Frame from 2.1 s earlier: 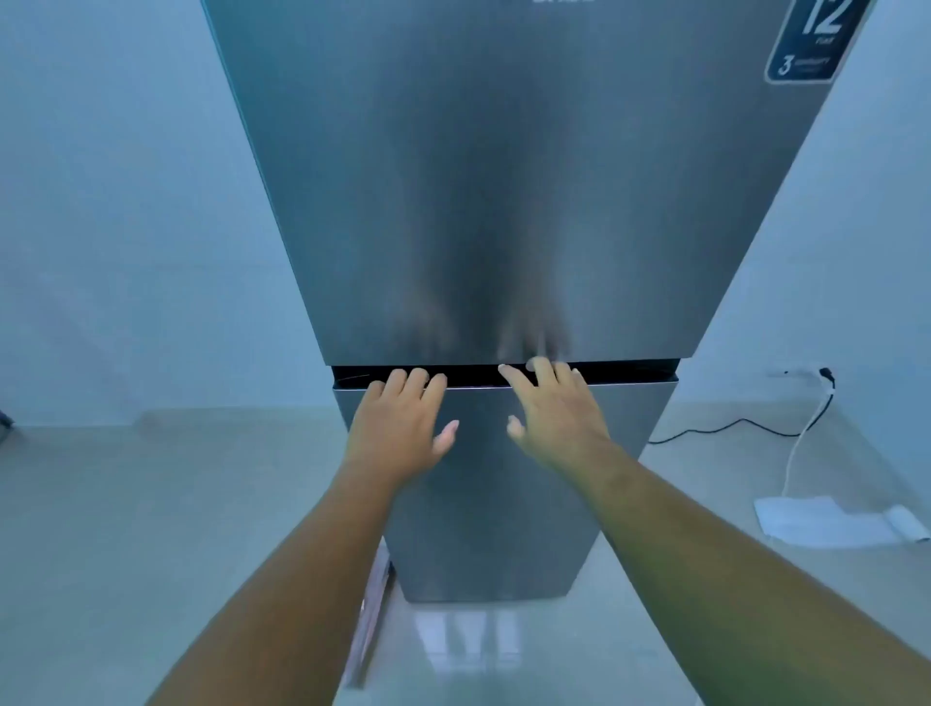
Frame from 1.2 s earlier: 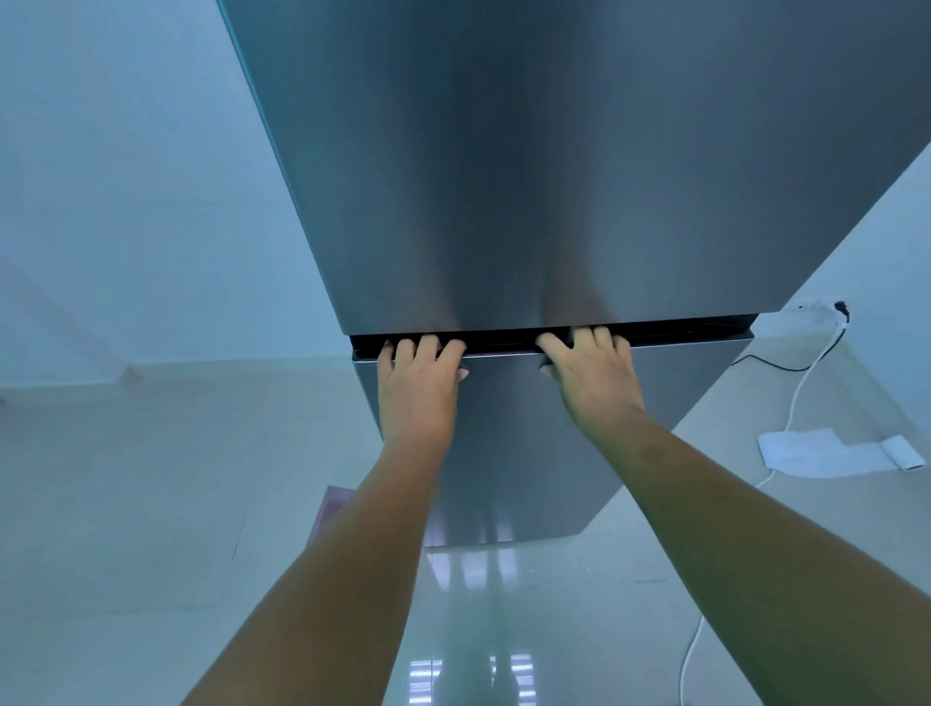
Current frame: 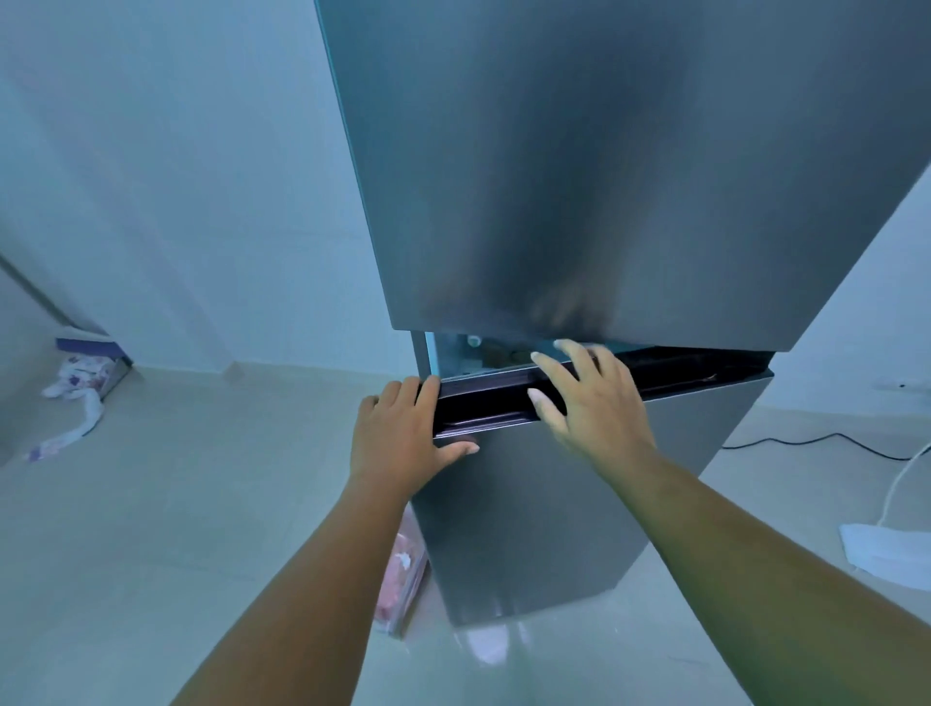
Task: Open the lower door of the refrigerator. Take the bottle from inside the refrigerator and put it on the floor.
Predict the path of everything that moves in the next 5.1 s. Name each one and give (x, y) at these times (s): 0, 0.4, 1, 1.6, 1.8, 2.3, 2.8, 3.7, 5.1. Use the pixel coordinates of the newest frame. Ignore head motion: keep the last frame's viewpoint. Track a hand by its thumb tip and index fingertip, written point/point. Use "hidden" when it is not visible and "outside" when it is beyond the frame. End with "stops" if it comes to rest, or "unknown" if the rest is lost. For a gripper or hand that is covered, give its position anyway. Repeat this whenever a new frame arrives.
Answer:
lower refrigerator door: (541, 502) (549, 519) (608, 576) (727, 660) (773, 668) (816, 630) (817, 614) (647, 564) (647, 564)
left hand: (477, 437)/(433, 385) (410, 374)/(405, 359) (546, 471)/(568, 413) (668, 567)/(702, 503) (716, 602)/(744, 527) (846, 660)/(812, 542) (883, 667)/(834, 541) (502, 497)/(489, 433) (482, 473)/(497, 456)
right hand: (537, 391)/(545, 362) (542, 390)/(555, 400) (622, 432)/(607, 426) (781, 544)/(837, 488) (862, 589)/outside outside outside (598, 474)/(593, 420) (529, 512)/(532, 479)

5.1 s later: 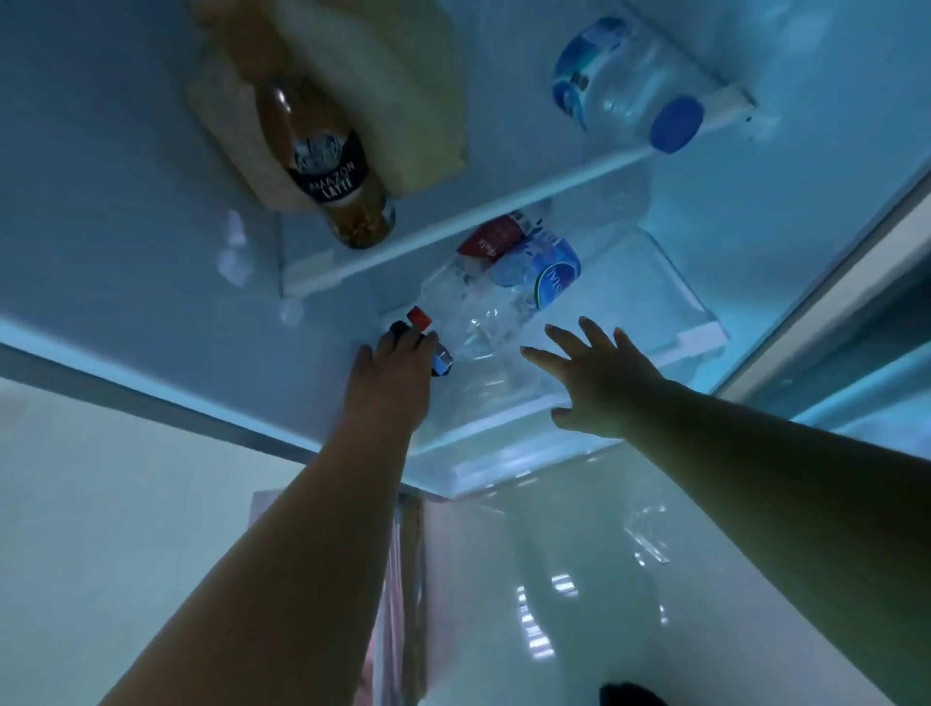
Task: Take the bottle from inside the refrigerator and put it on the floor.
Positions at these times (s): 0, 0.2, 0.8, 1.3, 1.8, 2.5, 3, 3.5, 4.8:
dark oval food item: (415, 346) (417, 349) (452, 369) (478, 411) (383, 508) (346, 569) stops
large Crystal water bottle with blue cap: (531, 280) (531, 280) (531, 280) (531, 280) (531, 280) (531, 280) (531, 280) (531, 280) (537, 338)
left hand: (412, 379)/(430, 330) (407, 370)/(429, 333) (452, 392)/(439, 364) (478, 450)/(449, 422) (372, 563)/(345, 543) (342, 594)/(261, 557) (489, 536)/(452, 468) (544, 379)/(516, 298) (440, 451)/(473, 343)
right hand: (547, 409)/(523, 340) (547, 413)/(521, 340) (538, 419)/(522, 343) (529, 430)/(512, 358) (418, 481)/(390, 409) (417, 471)/(399, 407) (508, 466)/(472, 406) (611, 411)/(587, 336) (609, 400)/(572, 288)

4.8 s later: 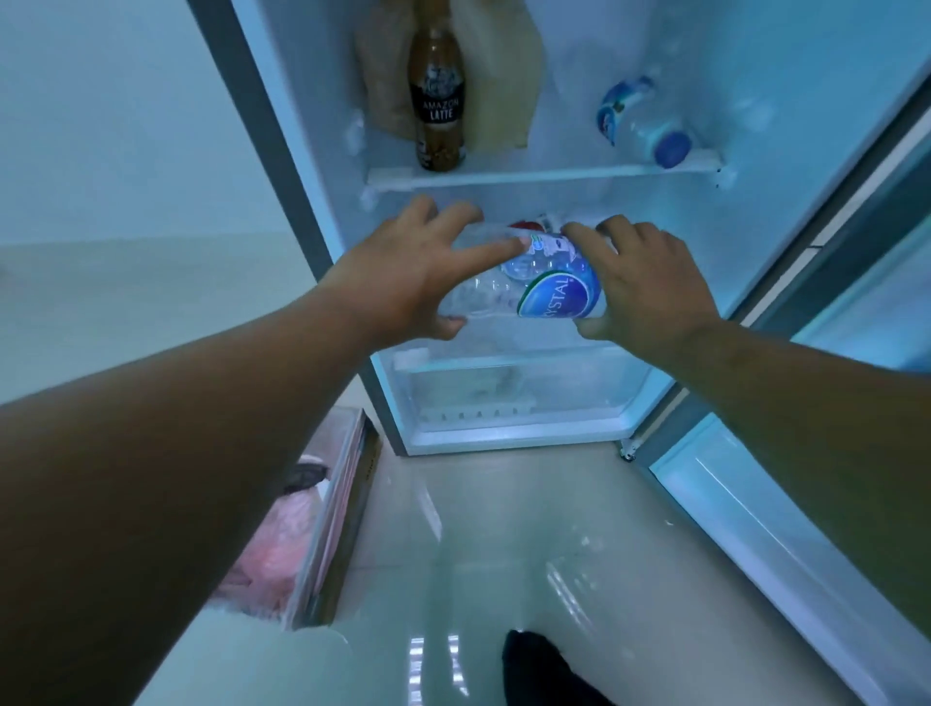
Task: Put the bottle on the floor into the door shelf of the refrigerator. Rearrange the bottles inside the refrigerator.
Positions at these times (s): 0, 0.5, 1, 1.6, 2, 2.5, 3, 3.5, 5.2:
large Crystal water bottle with blue cap: (538, 277) (592, 321) (806, 383) outside (883, 530) (837, 521) outside outside outside
small water bottle with light blue cap: hidden outside outside outside outside outside outside outside (805, 180)
left hand: (449, 319)/(503, 234) (390, 417)/(652, 179) unknown
right hand: (580, 327)/(577, 231) (662, 475)/(746, 266) outside outside outside outside outside unknown

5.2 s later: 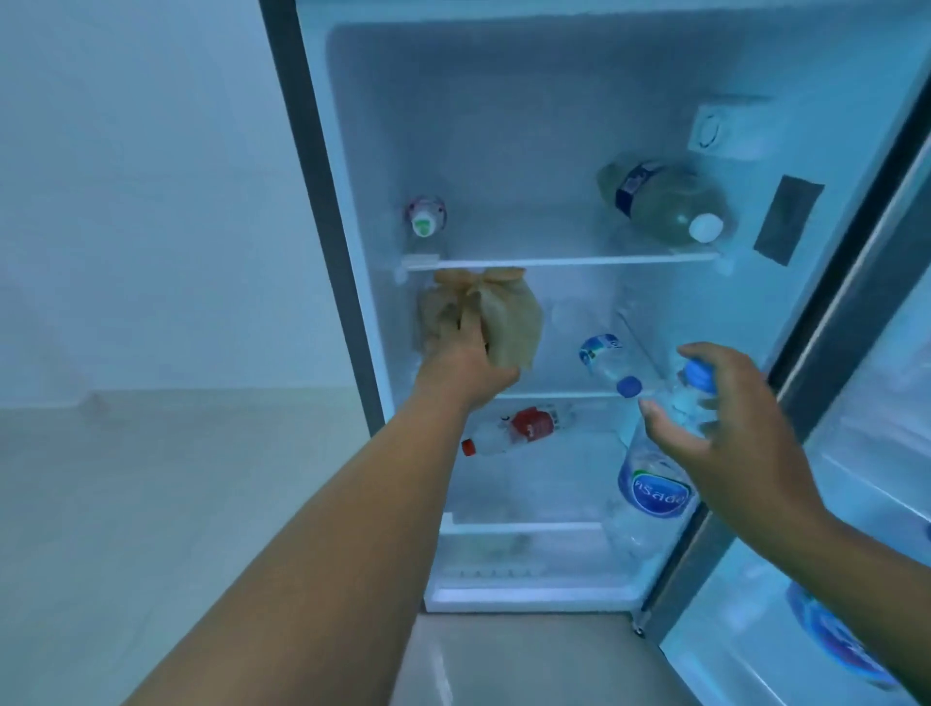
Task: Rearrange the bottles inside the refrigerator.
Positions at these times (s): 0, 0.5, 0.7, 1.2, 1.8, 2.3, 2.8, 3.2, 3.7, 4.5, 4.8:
small water bottle with light blue cap: (662, 469) (597, 390) (603, 348) (583, 170) (509, 223) stops
brown latte bottle: hidden (472, 345) (476, 342) (474, 207) (461, 207) (465, 203) (463, 213) stops
small water bottle with dark blue cap: (605, 358) (605, 358) (605, 358) (605, 358) (605, 358) (605, 358) (605, 358) (605, 358) (591, 351) (586, 366) (602, 378)
left hand: (516, 368)/(473, 297) (479, 348)/(477, 312) (476, 315)/(487, 312) (460, 212)/(466, 180) (451, 226)/(466, 218) (457, 247)/(465, 215) (420, 298)/(408, 215) (403, 338)/(302, 285) (399, 396)/(382, 388) (399, 395)/(383, 389) (399, 383)/(381, 372)
right hand: (642, 405)/(674, 351) (579, 339)/(601, 295) (581, 290)/(606, 241) (576, 103)/(634, 40) (506, 239)/(514, 199) (493, 254)/(516, 182) (557, 329)/(572, 253) (577, 368)/(591, 314) (577, 370)/(588, 329) (570, 382)/(579, 345) (582, 390)/(590, 356)

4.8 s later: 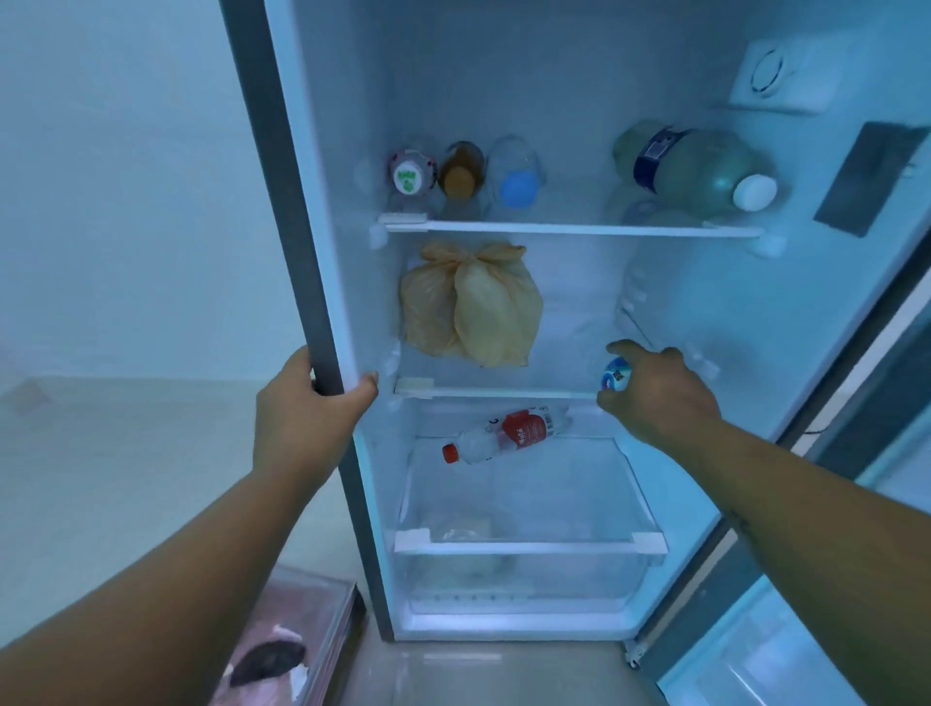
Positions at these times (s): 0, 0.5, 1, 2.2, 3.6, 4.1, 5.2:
small water bottle with dark blue cap: (620, 374) (761, 206) (616, 103) (583, 168) stops
small bottle with red cap and label: (508, 432) (508, 432) (508, 432) (508, 432) (510, 463) (517, 456) (679, 416)
left hand: (373, 369)/(349, 354) (328, 106)/(288, 88) (326, 111)/(285, 97) (359, 268)/(336, 253) (385, 506)/(369, 502) (385, 506)/(369, 497) (331, 79)/(289, 77)
right hand: (600, 387)/(610, 346) (730, 227)/(711, 163) (573, 101)/(599, 77) (531, 326)/(534, 325) (473, 473)/(479, 437) (494, 479)/(498, 421) (644, 420)/(605, 350)

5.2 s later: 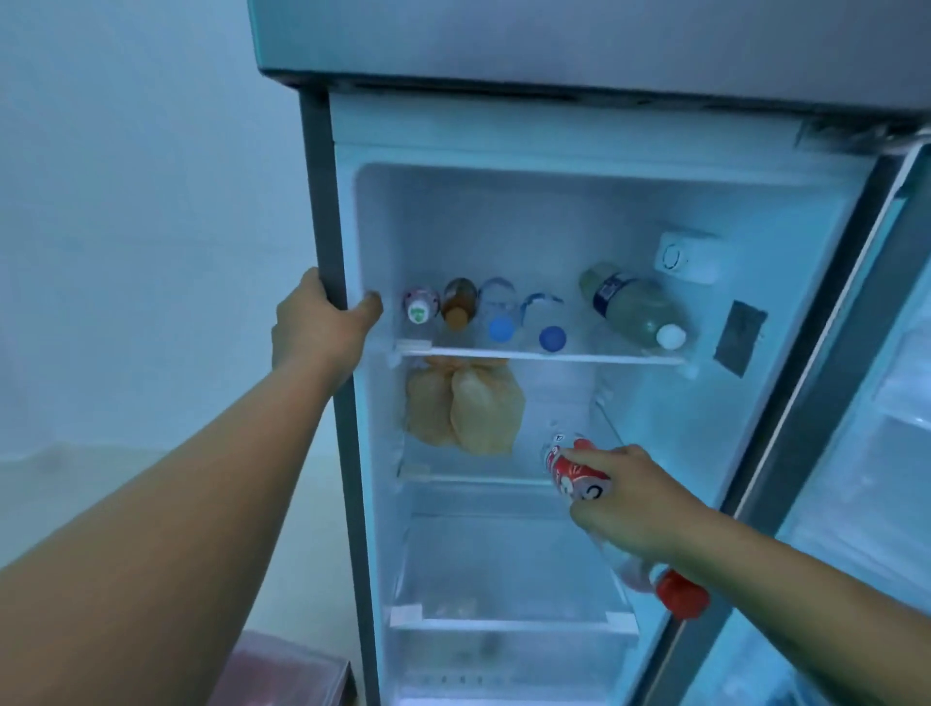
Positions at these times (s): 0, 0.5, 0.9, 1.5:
small bottle with red cap and label: (608, 509) (602, 431) (598, 377) (593, 307)
left hand: (377, 287)/(350, 282) (372, 286)/(351, 293) (374, 289)/(353, 293) (386, 295)/(321, 239)

